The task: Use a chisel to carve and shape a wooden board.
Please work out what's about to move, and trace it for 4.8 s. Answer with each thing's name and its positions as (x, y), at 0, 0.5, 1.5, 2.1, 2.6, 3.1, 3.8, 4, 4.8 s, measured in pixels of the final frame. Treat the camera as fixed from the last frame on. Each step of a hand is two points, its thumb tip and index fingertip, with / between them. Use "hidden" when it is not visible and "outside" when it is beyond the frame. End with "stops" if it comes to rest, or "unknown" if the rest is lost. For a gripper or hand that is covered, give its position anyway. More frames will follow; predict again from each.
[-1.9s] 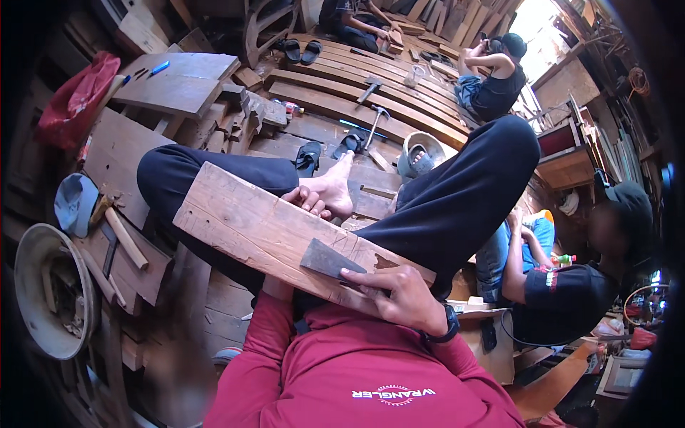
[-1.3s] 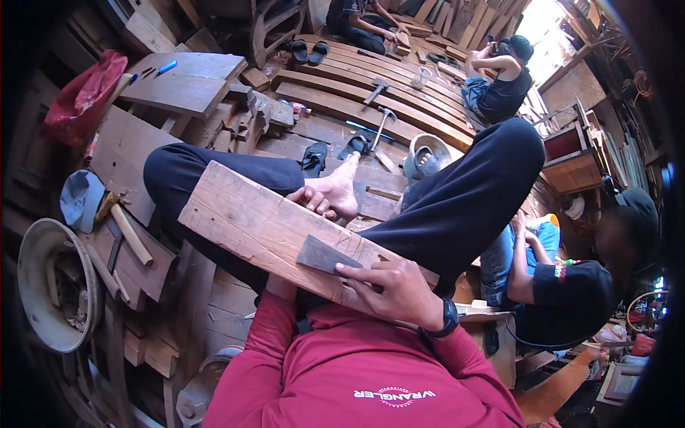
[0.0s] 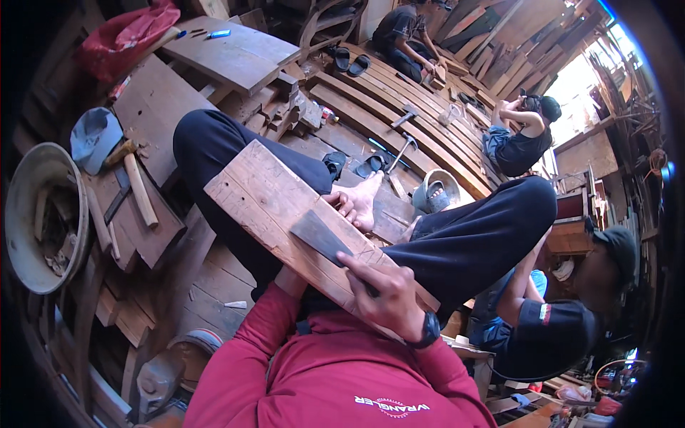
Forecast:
worn wooden board: (312, 240) (312, 242) (292, 270) (286, 256) (325, 263) (357, 264) (354, 254) (355, 252) (352, 246)
wide flat chisel with black handle: (333, 247) (332, 250) (378, 304) (390, 304) (395, 317) (387, 296) (377, 275) (396, 289) (386, 271)
left hand: (337, 188)/(338, 200) (329, 186)/(332, 197) (258, 174)/(242, 216) (246, 162)/(235, 210) (289, 180)/(279, 223) (360, 208)/(357, 225) (353, 209)/(365, 212) (352, 209)/(367, 213) (330, 210)/(360, 207)
right hand: (352, 272)/(343, 251) (359, 275)/(343, 249) (405, 330)/(397, 309) (409, 322)/(410, 308) (414, 329)/(417, 318) (405, 315)/(400, 297) (396, 299)/(387, 276) (412, 307)/(404, 286) (401, 297)/(393, 274)

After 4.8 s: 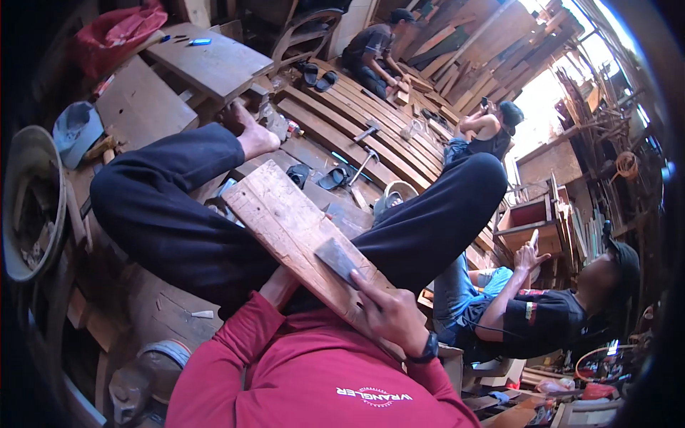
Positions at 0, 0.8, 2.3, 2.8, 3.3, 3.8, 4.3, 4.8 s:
worn wooden board: (315, 251) (315, 254) (317, 257) (308, 263) (315, 268) (311, 264) stops
wide flat chisel with black handle: (348, 271) (356, 272) (362, 270) (349, 278) (375, 290) (350, 277) (346, 271) (358, 271)
left hand: (293, 217)/(321, 214) (295, 220)/(321, 217) (301, 222)/(322, 221) (301, 215)/(310, 219) (302, 216)/(315, 223) (293, 212)/(312, 214) (292, 207)/(312, 210) (292, 201)/(312, 205)
right hand: (364, 295)/(355, 272) (371, 292)/(362, 273) (378, 290)/(366, 272) (369, 295)/(352, 277) (395, 306)/(374, 288) (375, 293)/(350, 275) (370, 288)/(349, 268) (377, 285)/(361, 270)

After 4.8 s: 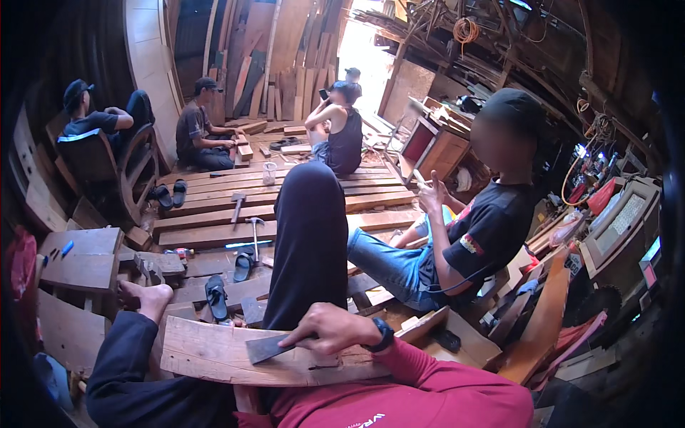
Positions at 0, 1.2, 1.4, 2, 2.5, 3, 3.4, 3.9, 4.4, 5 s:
wide flat chisel with black handle: (281, 345) (289, 335) (274, 342) (271, 331) (272, 334) (257, 338) (261, 331) (260, 326) (256, 326) (290, 309)
left hand: (215, 320)/(231, 310) (227, 322)/(244, 313) (228, 321)/(246, 313) (232, 328)/(248, 317) (230, 331)/(245, 319) (222, 332)/(240, 317) (230, 327)/(245, 321) (229, 322)/(244, 317) (227, 322)/(241, 318) (221, 324)/(238, 326)
right hand: (305, 342)/(282, 342) (309, 332)/(287, 331) (299, 342)/(274, 341) (303, 329)/(278, 326) (300, 335)/(275, 330) (284, 342)/(259, 334) (290, 335)/(274, 322) (281, 322)/(275, 315) (281, 324)/(275, 319) (321, 302)/(311, 302)

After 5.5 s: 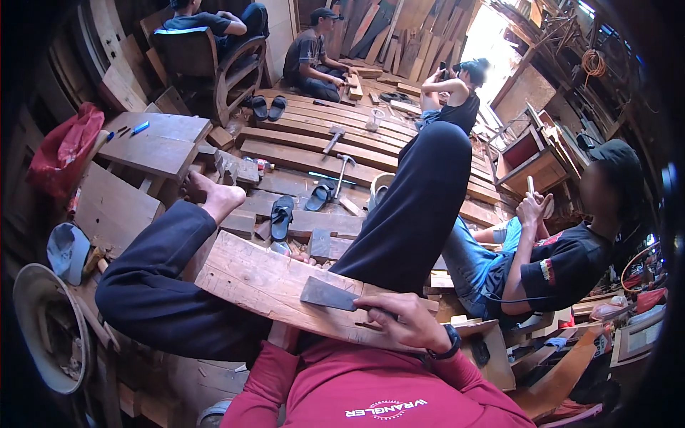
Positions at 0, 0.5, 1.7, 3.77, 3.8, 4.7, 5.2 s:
wide flat chisel with black handle: (342, 300) (338, 301) (395, 292) (337, 288) (330, 288) (338, 294) (329, 291)
left hand: (284, 245)/(296, 256) (291, 246)/(298, 257) (291, 246)/(298, 256) (285, 243)/(289, 253) (283, 244)/(287, 254) (277, 248)/(281, 257) (284, 248)/(290, 259)
right hand: (375, 309)/(360, 297) (371, 313)/(351, 298) (425, 284)/(431, 266) (377, 302)/(390, 304) (371, 301)/(385, 303) (374, 309)/(380, 308) (373, 309)/(370, 301)

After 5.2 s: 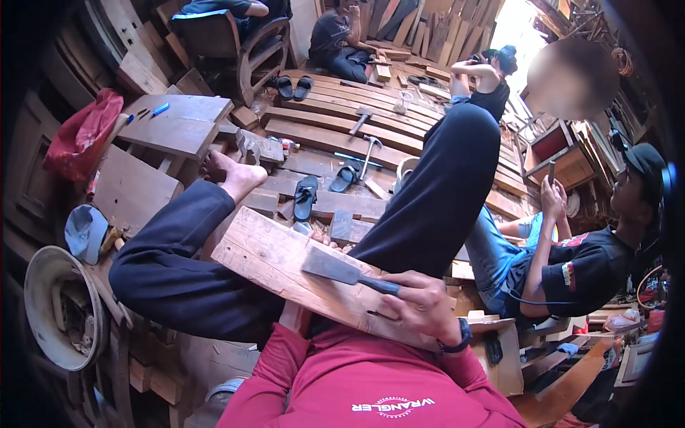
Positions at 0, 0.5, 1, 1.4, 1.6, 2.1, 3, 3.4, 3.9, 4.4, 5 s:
worn wooden board: (324, 281) (328, 280) (332, 276) (336, 274) (338, 272) (339, 276) (334, 282) (327, 284) (327, 284) (331, 283) (333, 276)
wide flat chisel with black handle: (349, 275) (343, 269) (352, 264) (335, 253) (363, 261) (356, 260) (318, 239) (318, 243) (319, 242) (336, 244) (343, 236)
left hand: (308, 227)/(313, 239) (310, 231)/(317, 238) (316, 231)/(326, 234) (316, 230)/(338, 233) (319, 229)/(339, 233) (318, 230)/(329, 234) (310, 231)/(325, 228) (302, 233)/(318, 234) (308, 229)/(318, 236) (305, 226)/(315, 232) (309, 226)/(321, 230)
right hand: (392, 298)/(389, 289) (386, 299)/(383, 287) (395, 290)/(389, 282) (380, 283)/(380, 275) (404, 284)/(408, 282) (400, 279)/(403, 278) (357, 264)/(361, 263) (359, 266)/(360, 264) (355, 264)/(353, 258) (366, 257)/(367, 257) (379, 241)/(379, 244)

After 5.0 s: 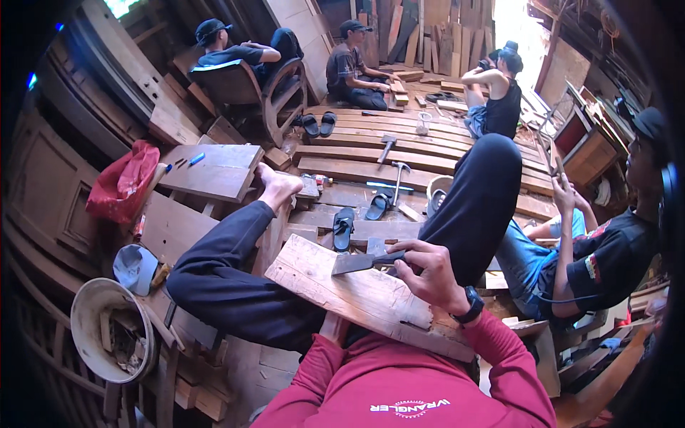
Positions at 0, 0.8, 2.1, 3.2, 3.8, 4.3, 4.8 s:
wide flat chisel with black handle: (366, 261) (386, 264) (374, 261) (388, 257) stops
right hand: (398, 262)/(399, 264) (419, 271)/(415, 273) (413, 274)/(409, 279) (428, 253)/(414, 249) (423, 254)/(411, 257) (426, 255)/(415, 260) (427, 253)/(413, 250)

